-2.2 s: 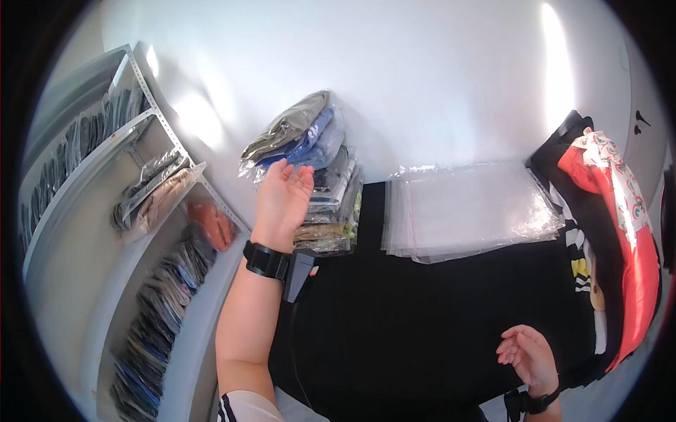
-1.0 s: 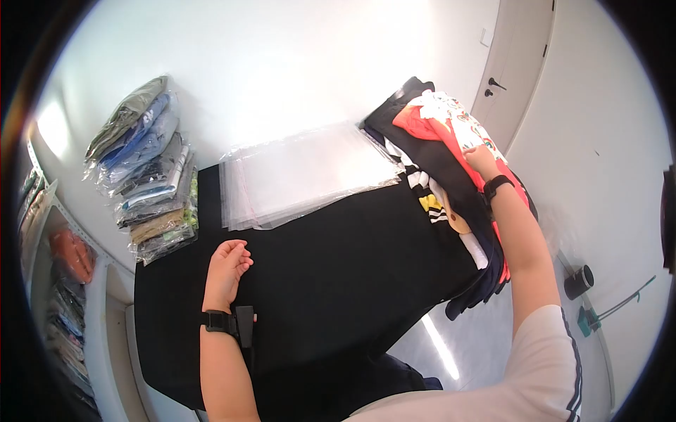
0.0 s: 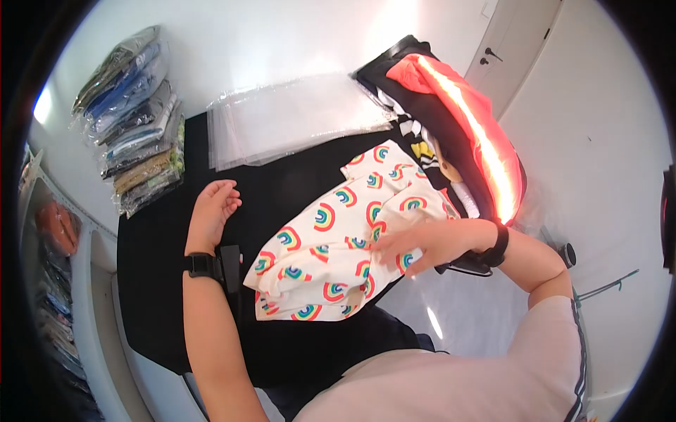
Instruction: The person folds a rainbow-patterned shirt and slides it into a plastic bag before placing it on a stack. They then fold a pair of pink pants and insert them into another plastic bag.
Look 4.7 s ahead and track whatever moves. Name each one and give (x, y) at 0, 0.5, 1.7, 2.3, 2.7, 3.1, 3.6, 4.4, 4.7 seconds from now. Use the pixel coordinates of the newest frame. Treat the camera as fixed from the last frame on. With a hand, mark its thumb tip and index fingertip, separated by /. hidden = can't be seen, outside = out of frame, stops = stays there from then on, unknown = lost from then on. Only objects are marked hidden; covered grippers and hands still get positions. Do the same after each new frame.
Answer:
rainbow-patterned shirt: (349, 230) (361, 237) (385, 258) (312, 192) (255, 201) (260, 211) (341, 172) (350, 188) (329, 204)
left hand: (229, 183)/(233, 183) (242, 186)/(247, 184) (377, 311)/(379, 276) unknown
right hand: (408, 270)/(384, 265) (447, 214)/(442, 216) (411, 228)/(409, 206) (505, 95)/(490, 96) (591, 148)/(554, 127) (538, 165)/(492, 162) (452, 177)/(440, 186) (436, 197)/(440, 191) (440, 197)/(442, 190)

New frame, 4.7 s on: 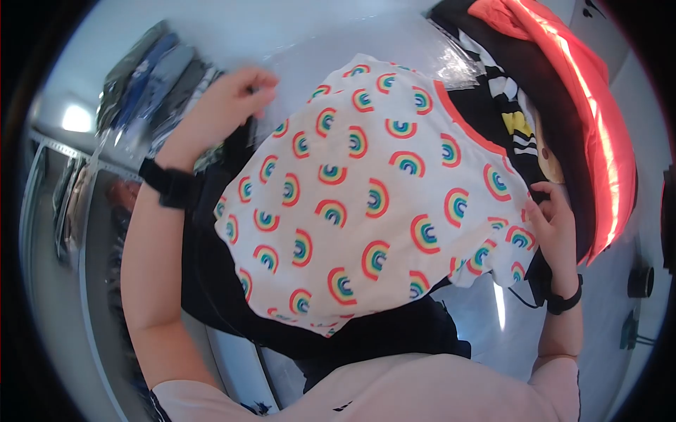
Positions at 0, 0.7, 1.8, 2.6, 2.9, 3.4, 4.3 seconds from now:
rainbow-patterned shirt: (370, 198) (335, 221) (353, 267) (341, 283) (328, 239) (328, 232) (297, 242)
left hand: (272, 95)/(272, 85) (208, 196)/(200, 200) (279, 349)/(281, 330) (218, 349)/(220, 328) (197, 292)/(209, 270) (244, 317)/(239, 308) (223, 322)/(225, 318)
right hand: (527, 205)/(533, 193) (530, 226)/(540, 207) (542, 277)/(529, 266) (566, 268)/(544, 257) (494, 129)/(462, 136) (507, 208)/(501, 202) (504, 185)/(501, 190)

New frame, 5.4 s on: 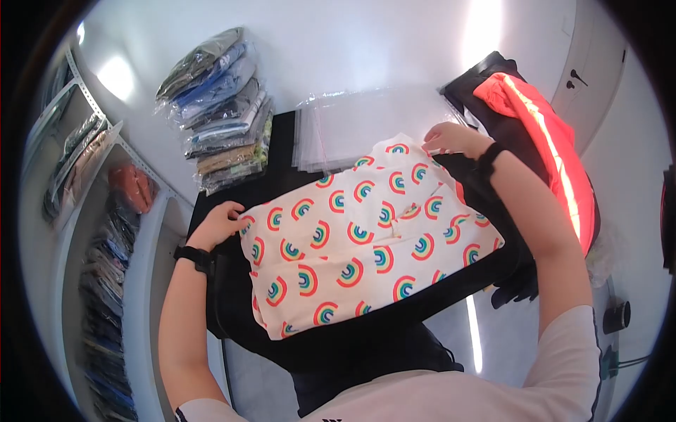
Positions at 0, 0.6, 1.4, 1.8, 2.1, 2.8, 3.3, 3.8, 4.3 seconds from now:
rainbow-patterned shirt: (364, 237) (359, 198) (349, 212) (328, 235) (346, 228) (357, 256) (364, 247) (341, 253) (304, 285)
left hand: (246, 224)/(241, 211) (260, 169)/(252, 167) (267, 236)/(263, 224) (276, 353)/(280, 346) (266, 332)/(267, 327) (269, 334)/(269, 320) (284, 328)/(290, 320) (280, 334)/(273, 315) (293, 345)/(287, 321)
right hand: (424, 147)/(429, 146) (441, 114)/(440, 111) (469, 212)/(465, 202) (484, 232)/(477, 189) (469, 237)/(454, 207) (516, 238)/(509, 233) (498, 224)/(500, 231) (477, 222)/(480, 200) (251, 264)/(244, 262)

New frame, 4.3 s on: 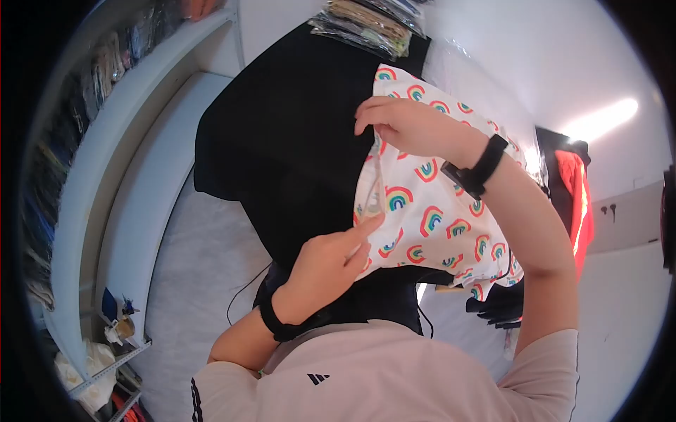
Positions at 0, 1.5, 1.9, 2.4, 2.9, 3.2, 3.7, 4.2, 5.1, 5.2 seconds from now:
rainbow-patterned shirt: (433, 195) (399, 174) (425, 183) (446, 210) (485, 223) (494, 192) (468, 178) (478, 182) (451, 169) (447, 172)
left hand: (363, 250)/(377, 219) (338, 268)/(348, 257) (336, 275)/(346, 261) (330, 268)/(331, 262) (328, 248)/(329, 239) (335, 157)/(340, 147) (336, 177)/(330, 159) (344, 162)/(331, 160) (396, 70)/(406, 61) (393, 76)/(402, 68)
right hand: (373, 134)/(361, 125) (382, 66)/(383, 56) (505, 103)/(493, 102) (503, 291)/(491, 291) (540, 290)/(530, 277) (560, 239)/(554, 235) (537, 245)/(535, 239) (527, 250)/(523, 257) (515, 158)/(515, 129) (510, 156)/(509, 127)

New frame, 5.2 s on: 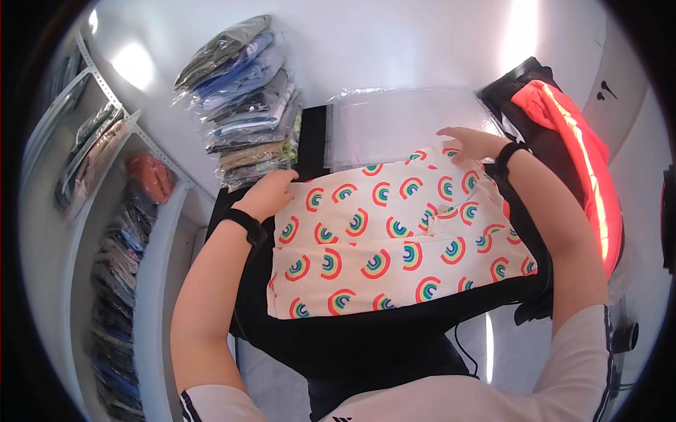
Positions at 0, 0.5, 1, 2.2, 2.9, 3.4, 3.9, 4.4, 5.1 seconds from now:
rainbow-patterned shirt: (396, 237) (386, 237) (386, 272) (393, 264) (391, 265) (391, 265) (393, 267) (404, 265) (474, 252)
left hand: (291, 194)/(295, 178) (277, 194)/(273, 187) (269, 284)/(285, 267) (276, 239)/(279, 247) (285, 264)/(294, 268) (271, 265)/(285, 276) (293, 274)/(297, 262) (296, 268)/(307, 260) (476, 197)/(473, 195)
right hand: (456, 165)/(438, 133) (476, 156)/(471, 139) (521, 266)/(506, 258) (480, 256)/(475, 225) unknown

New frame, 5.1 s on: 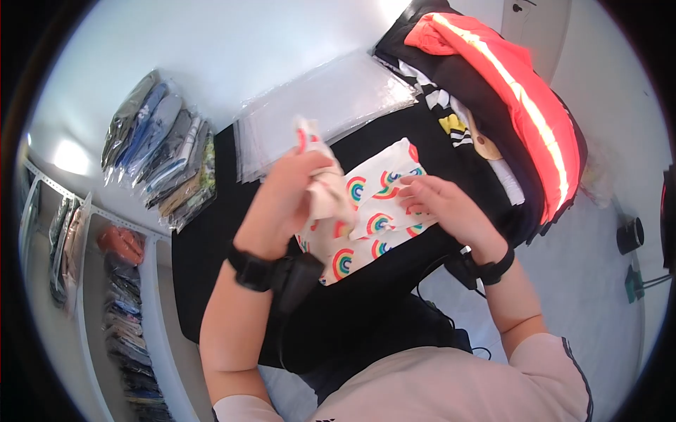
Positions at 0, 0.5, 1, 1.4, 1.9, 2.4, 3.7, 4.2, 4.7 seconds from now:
rainbow-patterned shirt: (359, 209) (376, 205) (357, 222) (356, 219) (347, 219) (357, 216) (379, 230) (392, 228) (396, 218)
left hand: (328, 157)/(328, 156) (340, 246)/(339, 207) (359, 278)/(346, 237) (367, 285)/(348, 245) (365, 286)/(346, 246) (368, 286)/(351, 245) (363, 282)/(395, 262) (351, 290)/(354, 247) (267, 178)/(267, 171)
right hand: (414, 185)/(400, 183) (421, 184)/(411, 178) (349, 198)/(337, 186) (290, 206)/(321, 190) (292, 203)/(294, 200) (343, 226)/(328, 199) (464, 181)/(399, 179) (426, 209)/(410, 183) (429, 210)/(419, 187)

